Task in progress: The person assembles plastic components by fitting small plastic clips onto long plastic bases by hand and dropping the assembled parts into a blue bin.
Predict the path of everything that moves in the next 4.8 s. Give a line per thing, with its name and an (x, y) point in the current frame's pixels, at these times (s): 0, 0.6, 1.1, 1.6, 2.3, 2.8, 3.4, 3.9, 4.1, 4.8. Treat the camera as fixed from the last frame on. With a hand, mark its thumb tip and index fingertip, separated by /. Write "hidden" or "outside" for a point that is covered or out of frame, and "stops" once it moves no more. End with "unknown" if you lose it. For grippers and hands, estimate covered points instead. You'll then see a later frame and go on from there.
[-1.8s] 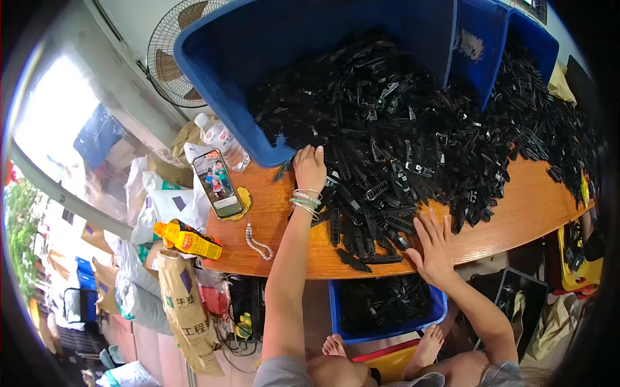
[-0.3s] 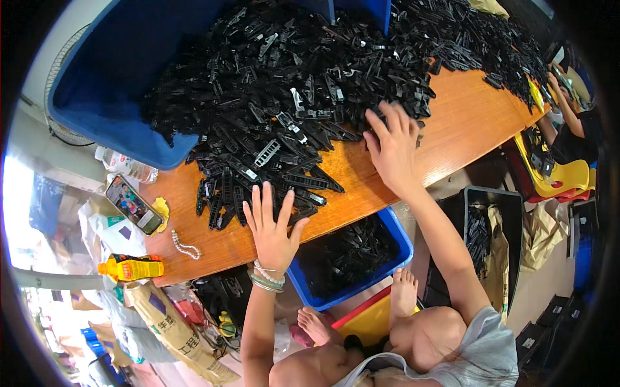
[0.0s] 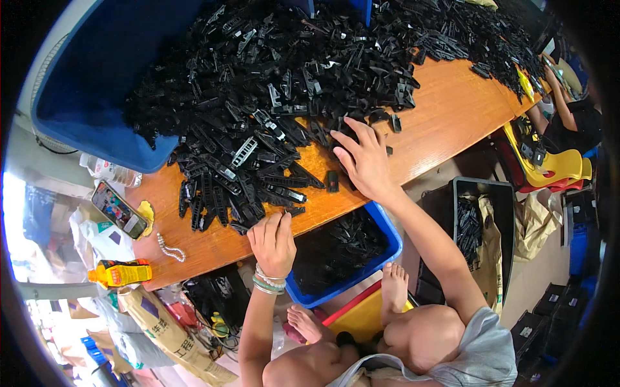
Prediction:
long black plastic base: (289, 212) (294, 219) (301, 217) (302, 218) hidden hidden hidden hidden hidden hidden
small black plastic clip: (332, 181) (334, 193) (324, 210) (329, 217) hidden hidden hidden hidden hidden hidden
long black plastic base: hidden hidden (243, 232) (243, 232) (243, 232) (271, 221) (292, 223) (312, 208) (312, 206) (305, 201)
small black plastic clip: hidden hidden (347, 177) (347, 177) (347, 177) (346, 183) (353, 197) (336, 217) (336, 217) (327, 216)
left hand: (288, 223)/(286, 214) (287, 227)/(282, 217) (293, 224)/(290, 213) (288, 228)/(288, 218) (272, 253)/(262, 244) (277, 238)/(266, 228) (292, 230)/(293, 214) (317, 220)/(310, 208) (316, 221)/(310, 209) (303, 226)/(299, 205)
right hand: (339, 147)/(337, 128) (343, 198)/(337, 193) (332, 201)/(319, 202) (329, 228)/(327, 209) (336, 248)/(332, 229) (353, 193)/(351, 176) (352, 205)/(348, 187) (342, 229)/(343, 212) (341, 231)/(343, 214) (334, 233)/(334, 215)

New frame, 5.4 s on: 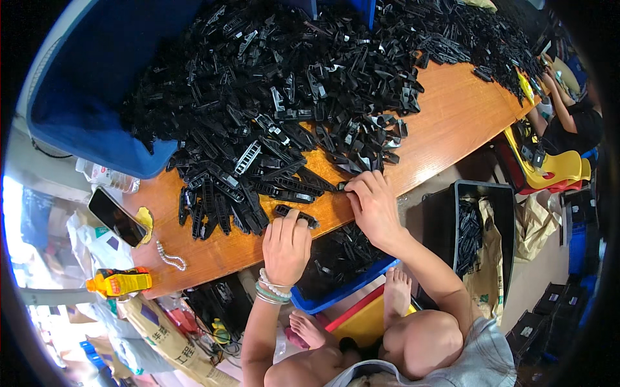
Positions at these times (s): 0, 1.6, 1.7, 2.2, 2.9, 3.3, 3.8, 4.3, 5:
long black plastic base: (296, 186) (308, 183) (320, 209) (316, 221) (320, 222) (317, 224) hidden hidden hidden
small black plastic clip: hidden (342, 170) (344, 168) (352, 167) (339, 223) (333, 223) hidden hidden hidden
long black plastic base: (290, 195) (290, 195) (290, 195) (290, 195) (290, 195) (290, 195) (301, 199) (316, 217) (315, 217)
small black plastic clip: hidden hidden hidden hidden (338, 172) (338, 172) (341, 170) (338, 183) (329, 219)
left hand: (304, 228)/(303, 218) (301, 197)/(306, 183) (309, 221)/(312, 206) (307, 226)/(304, 214) (307, 230)/(304, 218) (312, 230)/(310, 219) (308, 211)/(304, 196) (308, 224)/(304, 212) (311, 228)/(309, 218)
right hand: (348, 195)/(349, 189) (351, 176)/(352, 162) (350, 175)/(351, 162) (351, 175)/(351, 163) (344, 232)/(339, 216) (341, 231)/(335, 218) (344, 184)/(341, 172) (341, 192)/(334, 173) (336, 223)/(328, 207)

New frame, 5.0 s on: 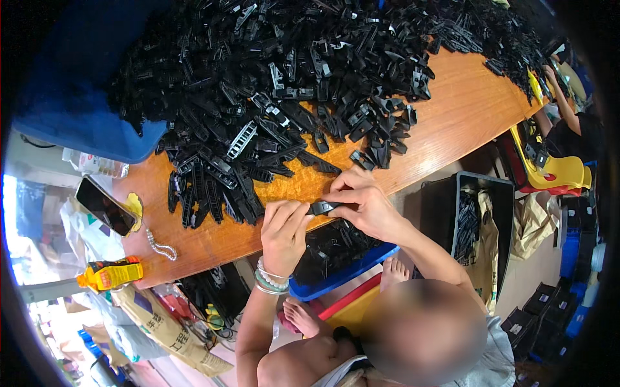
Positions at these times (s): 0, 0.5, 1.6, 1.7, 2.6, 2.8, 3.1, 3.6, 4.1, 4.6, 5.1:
long black plastic base: (319, 164) (317, 158) (316, 207) (315, 207) hidden hidden hidden hidden hidden hidden hidden
small black plastic clip: (321, 142) (323, 139) (337, 204) (335, 204) hidden hidden hidden hidden hidden hidden hidden
long black plastic base: hidden hidden (292, 159) (292, 159) (298, 192) (296, 206) (316, 208) (317, 207) (313, 210) hidden hidden
small black plastic clip: (362, 161) (362, 161) (362, 161) (362, 161) (358, 162) (359, 159) (342, 182) (339, 200) (324, 209) hidden hidden
long black plastic base: (242, 139) (242, 139) (242, 139) (242, 139) (242, 139) (242, 139) (242, 139) (242, 139) (242, 139) (238, 137) (305, 199)
left hand: (308, 215)/(306, 205) (323, 185)/(328, 163) (305, 215)/(302, 202) (305, 215)/(302, 202) (303, 193)/(299, 187) (300, 210)/(286, 202) (303, 215)/(298, 207) (308, 217)/(302, 206) (310, 216)/(306, 205) (240, 146)/(234, 135) (298, 213)/(299, 202)
right hand: (335, 210)/(326, 194) (323, 144)/(323, 137) (344, 211)/(337, 196) (344, 210)/(337, 196) (355, 171)/(358, 162) (358, 169)/(360, 159) (349, 176)/(338, 169) (345, 204)/(339, 189) (335, 211)/(327, 197) (351, 167)/(349, 155) (334, 158)/(333, 147)

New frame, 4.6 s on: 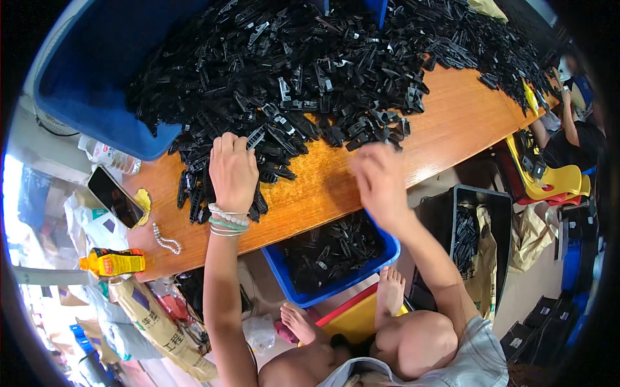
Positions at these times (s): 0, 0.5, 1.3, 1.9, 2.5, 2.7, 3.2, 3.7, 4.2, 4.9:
long black plastic base: (252, 141) (309, 202) (319, 209) (326, 255) hidden hidden hidden hidden hidden hidden
small black plastic clip: hidden (331, 154) (334, 203) (333, 244) hidden hidden hidden hidden hidden hidden
small black plastic clip: hidden hidden hidden hidden (364, 164) (362, 158) (359, 166) (330, 210) (336, 192) (330, 209)
left hand: (253, 150)/(247, 140) (302, 215)/(303, 204) (307, 219)/(308, 210) (305, 204)/(299, 195) (320, 218)/(319, 203) (305, 211)/(303, 201) (306, 214)/(303, 202) (307, 216)/(303, 203) (307, 215)/(303, 203) (315, 219)/(309, 205)
right hand: (352, 174)/(351, 163) (337, 166)/(337, 156) (344, 209)/(338, 191) (341, 244)/(332, 226) (358, 170)/(367, 156) (357, 166)/(363, 152) (364, 170)/(366, 167) (341, 202)/(333, 199) (341, 206)/(335, 189) (342, 216)/(333, 202)

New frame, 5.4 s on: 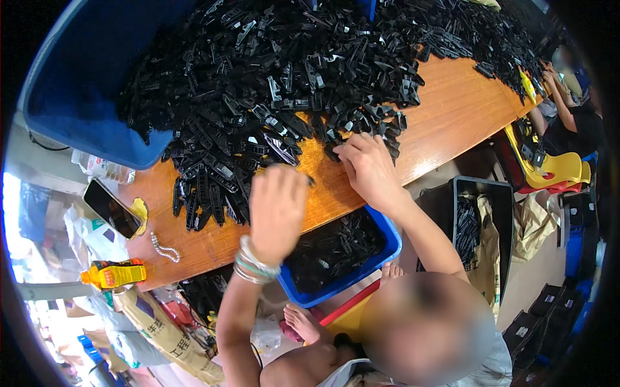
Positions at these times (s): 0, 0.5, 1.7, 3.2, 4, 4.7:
long black plastic base: (298, 178) (309, 211) hidden hidden hidden hidden
small black plastic clip: (336, 154) (325, 174) hidden hidden hidden hidden
long black plastic base: (281, 149) (281, 149) (281, 152) (313, 211) hidden hidden
small black plastic clip: hidden hidden (378, 183) (328, 208) hidden hidden
small black plastic clip: hidden hidden (383, 162) (383, 162) (365, 171) (331, 195)
left hand: (294, 194)/(298, 174) (297, 220)/(295, 206) (278, 166)/(285, 144) (307, 221)/(308, 208) (323, 211)/(314, 200) (295, 209)/(296, 199)
right hand: (345, 156)/(338, 152) (332, 178)/(330, 166) (354, 229)/(344, 218) (338, 212)/(334, 199) (368, 180)/(370, 171) (337, 204)/(333, 189)

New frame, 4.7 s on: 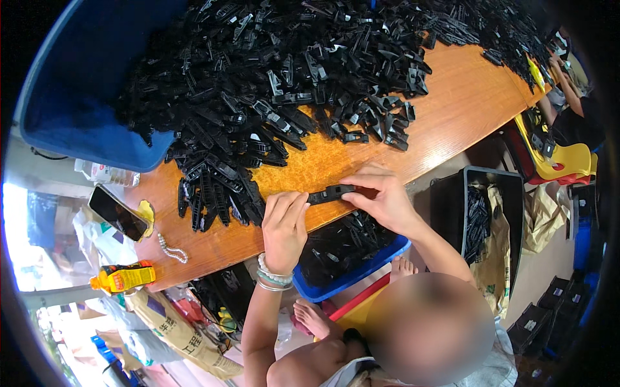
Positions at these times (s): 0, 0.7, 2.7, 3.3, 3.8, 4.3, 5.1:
long black plastic base: (320, 196) (331, 263) hidden hidden hidden hidden hidden
small black plastic clip: (340, 191) (342, 252) hidden hidden hidden hidden hidden
left hand: (303, 205)/(304, 194) (283, 177)/(281, 163) (323, 243)/(298, 196) (329, 253)/(305, 210) (321, 241)/(305, 199) (322, 203)/(320, 172) (334, 213)/(344, 191)
right hand: (346, 199)/(343, 184) (341, 246)/(335, 235) (316, 231)/(305, 214) (278, 18)/(296, 3) (249, 63)/(266, 51) (307, 84)/(301, 82) (385, 175)/(375, 162)

